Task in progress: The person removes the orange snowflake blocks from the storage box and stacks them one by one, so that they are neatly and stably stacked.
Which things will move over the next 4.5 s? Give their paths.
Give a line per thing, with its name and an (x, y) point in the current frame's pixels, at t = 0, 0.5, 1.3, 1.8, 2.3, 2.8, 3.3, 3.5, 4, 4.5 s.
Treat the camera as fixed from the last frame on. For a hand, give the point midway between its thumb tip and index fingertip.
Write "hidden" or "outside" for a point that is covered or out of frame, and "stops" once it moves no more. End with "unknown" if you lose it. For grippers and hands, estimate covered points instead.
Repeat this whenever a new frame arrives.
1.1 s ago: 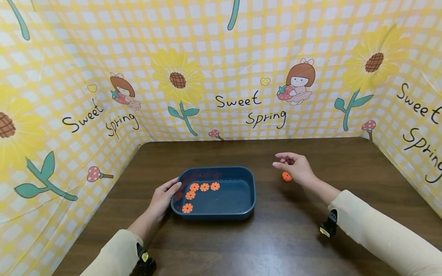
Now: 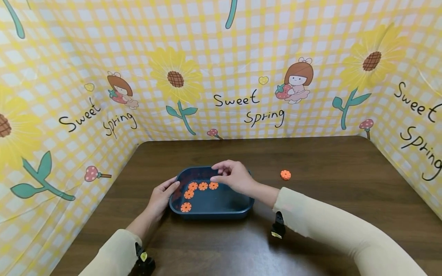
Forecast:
right hand: (205, 173) (180, 188) (177, 203) (180, 205) stops

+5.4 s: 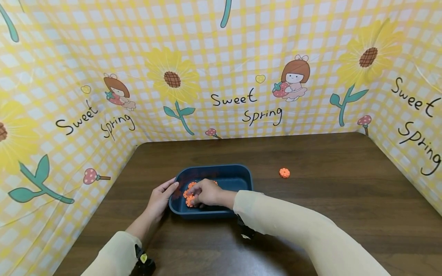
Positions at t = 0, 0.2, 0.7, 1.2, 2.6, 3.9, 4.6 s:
orange snowflake block: (191, 201) (191, 198) (196, 190) (202, 184) (248, 161) (286, 167) (284, 172)
right hand: (182, 198) (182, 195) (187, 188) (193, 182) (239, 160) (276, 167) (275, 170)

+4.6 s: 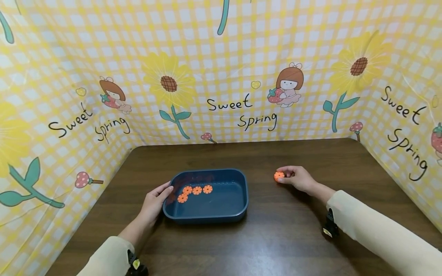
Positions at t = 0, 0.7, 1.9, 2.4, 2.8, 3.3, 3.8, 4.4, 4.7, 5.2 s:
right hand: (270, 174) (269, 175) (268, 162) (247, 160) (222, 165) (199, 178) (196, 186) (199, 188) (199, 191) (198, 193)

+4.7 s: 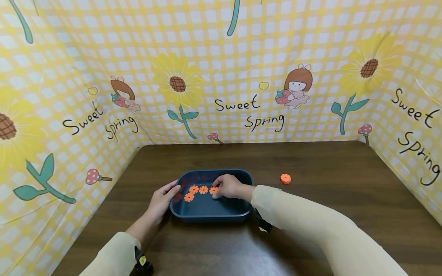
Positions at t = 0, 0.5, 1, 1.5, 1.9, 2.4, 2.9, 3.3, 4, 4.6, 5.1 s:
orange snowflake block: (214, 190) (214, 193) (214, 195) (214, 195) (214, 195) (213, 196) (213, 196) (212, 197) (211, 190) (220, 179) (240, 168)
right hand: (206, 190) (205, 193) (205, 194) (205, 194) (204, 194) (204, 194) (203, 195) (203, 195) (202, 188) (212, 177) (232, 167)

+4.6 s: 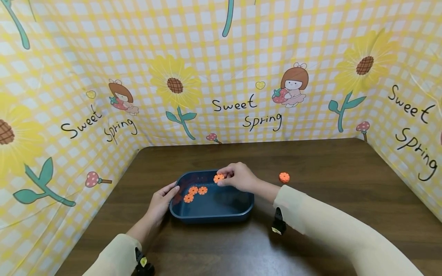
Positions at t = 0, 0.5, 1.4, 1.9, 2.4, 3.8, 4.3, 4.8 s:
orange snowflake block: (219, 179) (238, 167) (268, 165) (283, 166) (285, 172) (284, 176) stops
right hand: (210, 177) (230, 167) (260, 165) (274, 166) (277, 172) (275, 175) (276, 174) (274, 167)

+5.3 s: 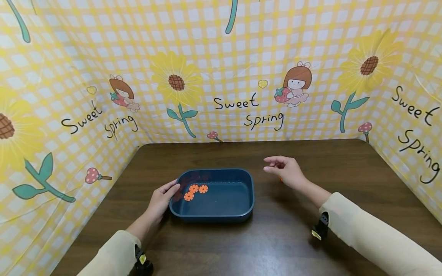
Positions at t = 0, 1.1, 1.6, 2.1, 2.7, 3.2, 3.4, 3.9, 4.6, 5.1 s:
orange snowflake block: (203, 189) (203, 189) (203, 189) (203, 189) (203, 192) (204, 196) (204, 197) (204, 198) (204, 195) (208, 185)
right hand: (256, 164) (205, 174) (194, 180) (193, 186) (195, 192) (195, 194) (195, 196) (195, 196) (195, 193) (199, 185)

